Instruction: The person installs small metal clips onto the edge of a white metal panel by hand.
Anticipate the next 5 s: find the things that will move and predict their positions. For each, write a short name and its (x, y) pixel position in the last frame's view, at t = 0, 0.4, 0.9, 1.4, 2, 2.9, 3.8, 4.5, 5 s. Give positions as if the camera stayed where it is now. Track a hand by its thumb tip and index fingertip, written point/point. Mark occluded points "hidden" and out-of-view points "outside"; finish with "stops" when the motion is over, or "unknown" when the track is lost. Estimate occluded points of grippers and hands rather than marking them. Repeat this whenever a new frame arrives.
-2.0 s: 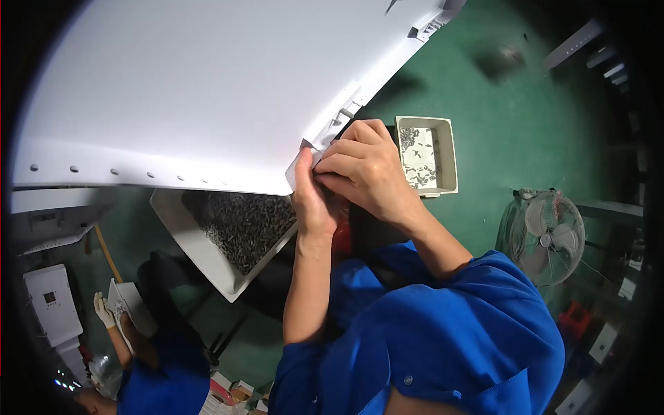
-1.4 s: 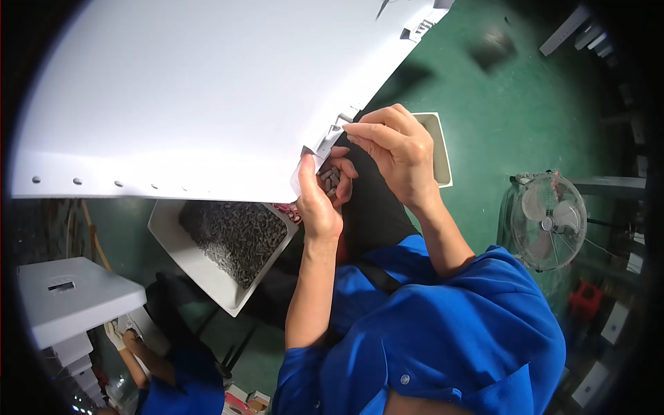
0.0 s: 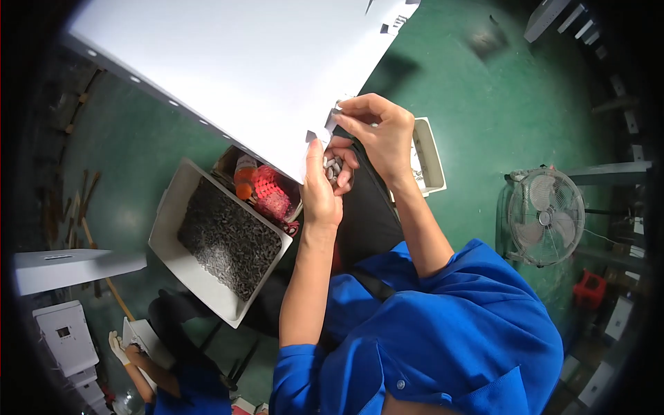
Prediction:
white metal panel: (254, 62) (282, 78) (320, 97) stops
white metal panel: (73, 270) (73, 270) (73, 270) (73, 270) (73, 270) (123, 262) (110, 306) (117, 256) (130, 231)
handful of small metal clips: (332, 168) (337, 164) (261, 249) (230, 278) (209, 266) (193, 276) (230, 287) (234, 265) (240, 251)
left hand: (316, 141)/(348, 144) (331, 139)/(353, 137) (236, 243)/(245, 215) (207, 278)/(210, 245) (198, 263)/(192, 250) (168, 272)/(180, 264) (207, 278)/(229, 269) (210, 255)/(219, 234) (216, 240)/(232, 224)
right hand: (345, 117)/(349, 109) (352, 110)/(354, 101) (285, 235)/(283, 229) (240, 272)/(231, 268) (219, 254)/(214, 251) (191, 256)/(182, 259) (217, 235)/(212, 237) (239, 263)/(236, 257) (257, 241)/(245, 234)

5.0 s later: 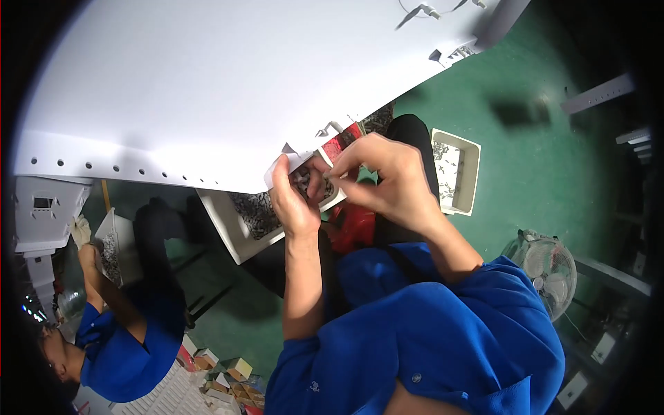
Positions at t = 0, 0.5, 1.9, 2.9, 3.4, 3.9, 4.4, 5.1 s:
white metal panel: (223, 83) (241, 83) (396, 54) (605, 116) stops
handful of small metal clips: (302, 181) (306, 180) hidden (242, 194) (243, 196) (249, 195) (252, 197) (257, 200)
left hand: (281, 157)/(306, 149) (288, 157)/(321, 156) (323, 171)/(313, 165) (216, 204)/(230, 166) (218, 204)/(227, 169) (229, 196)/(231, 169) unknown
right hand: (343, 176)/(339, 162) (343, 144)/(343, 137) (396, 133)/(393, 119) (263, 199)/(252, 185) (258, 185)/(250, 174) (258, 178)/(255, 171) (449, 143)/(448, 132) (275, 192)/(269, 181)

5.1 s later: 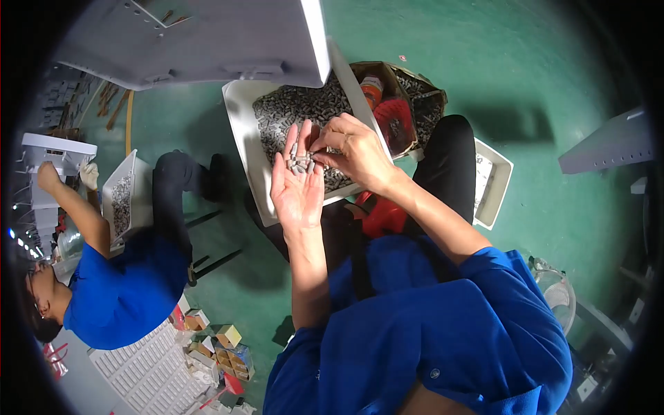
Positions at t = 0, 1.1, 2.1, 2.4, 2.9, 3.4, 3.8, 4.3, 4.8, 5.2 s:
white metal panel: (197, 41) (197, 41) (197, 41) outside (285, 40) (271, 51) (275, 52) (294, 49) (302, 43) (307, 40)
left hand: (275, 153)/(295, 125) (276, 152)/(279, 148) (203, 102)/(213, 113) (265, 89)/(269, 87) (326, 128)/(326, 119) (324, 137)/(322, 127) (325, 138)/(323, 129) (345, 140)/(344, 130) (356, 137)/(346, 125) (371, 134)/(368, 129)
right hand: (322, 159)/(320, 147) (297, 161)/(301, 157) (297, 110)/(299, 104) (318, 86)/(321, 76) (407, 119)/(405, 113) (402, 129)/(396, 121) (404, 126)/(407, 119) (409, 132)/(416, 129) (426, 136)/(431, 131) (429, 131)/(433, 122)

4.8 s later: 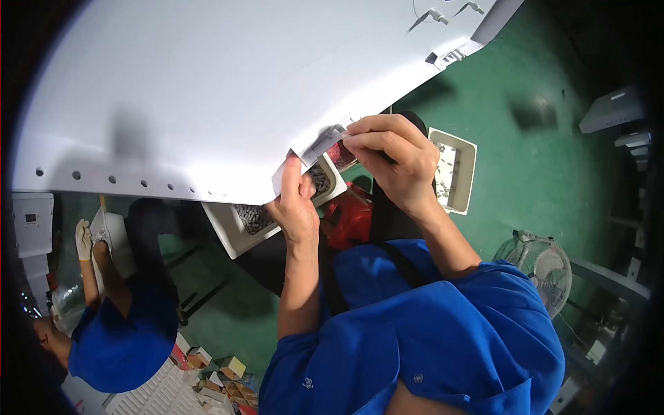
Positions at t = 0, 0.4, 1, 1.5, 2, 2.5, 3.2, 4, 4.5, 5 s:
white metal panel: (213, 88) (215, 85) (253, 69) (290, 51) (569, 110) stops
handful of small metal clips: hidden hidden hidden hidden hidden (300, 183) (247, 186) (240, 195) (244, 189) (253, 185)
left hand: (292, 159)/(281, 149) (304, 154)/(301, 148) (322, 149)/(311, 136) (338, 138)/(330, 129) (258, 156)/(259, 156) (309, 169)/(308, 171) (207, 190)/(230, 150) (221, 191)/(230, 154) (222, 194)/(230, 159) (228, 186)/(242, 155)
right hand: (354, 144)/(355, 138) (358, 138)/(356, 129) (373, 136)/(377, 130) (382, 126)/(389, 121) (396, 184)/(393, 179) (351, 210)/(344, 203) (267, 190)/(255, 174) (248, 186)/(236, 177) (359, 136)/(358, 126) (425, 143)/(424, 133)

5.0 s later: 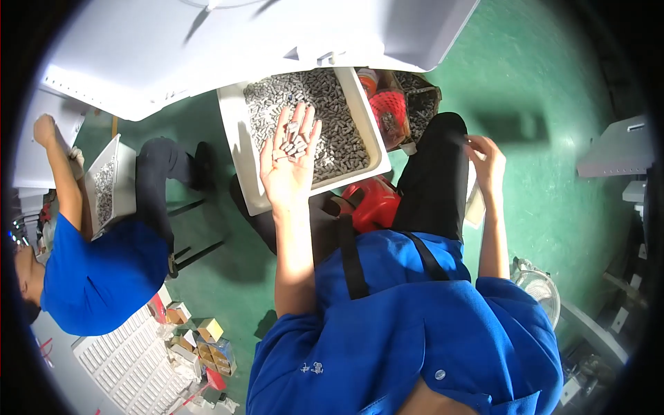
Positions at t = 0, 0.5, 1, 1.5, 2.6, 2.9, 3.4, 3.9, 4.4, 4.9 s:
white metal panel: (249, 41) (249, 41) (249, 41) (249, 41) (272, 28) (281, 23) (342, 25) (404, 30) (420, 21) (438, 18)
handful of small metal clips: (294, 143) (294, 158) (251, 153) (238, 117) (308, 138) (325, 137) (339, 137) (367, 131) (399, 147) (412, 148)
left hand: (266, 137)/(289, 109) (270, 148)/(292, 122) (241, 134)/(245, 120) (235, 89)/(244, 92) (298, 106)/(327, 109) (314, 106)/(347, 107) (321, 101)/(350, 111) (354, 99)/(383, 115) (386, 115)/(410, 135) (404, 116)/(424, 130)
right hand: (467, 148)/(468, 138) (307, 143)/(302, 132) (313, 148)/(305, 144) (322, 133)/(323, 124) (365, 91)/(368, 87) (377, 88)/(385, 83) (358, 139)/(357, 120) (429, 125)/(436, 117) (448, 133)/(455, 127) (459, 126)/(469, 128)

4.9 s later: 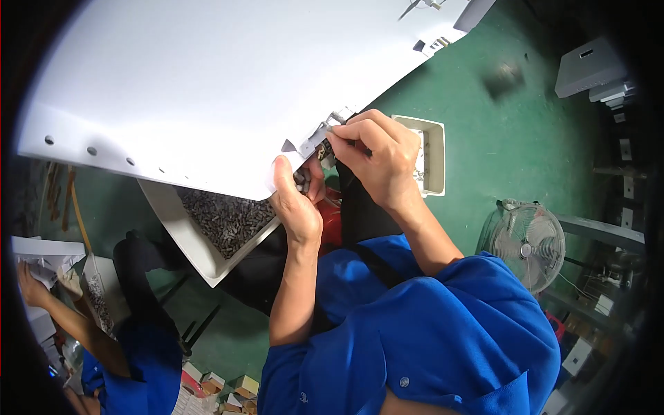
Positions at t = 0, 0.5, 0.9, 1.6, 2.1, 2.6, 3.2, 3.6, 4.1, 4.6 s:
white metal panel: (213, 78) (252, 72) (377, 44) stops
handful of small metal clips: (302, 181) hidden hidden hidden hidden hidden hidden (248, 194) (224, 189) (224, 205)
left hand: (280, 155)/(309, 155) (298, 146)/(332, 146) (276, 167)/(288, 169) (228, 157)/(219, 153) (276, 188)/(266, 182) (242, 198)/(237, 193) (294, 192)/(280, 182) (246, 180)/(253, 176) (203, 187)/(214, 163) (206, 199)/(212, 176)
right hand: (339, 134)/(348, 133) (357, 150)/(374, 138) outside/(537, 401) outside outside outside unknown

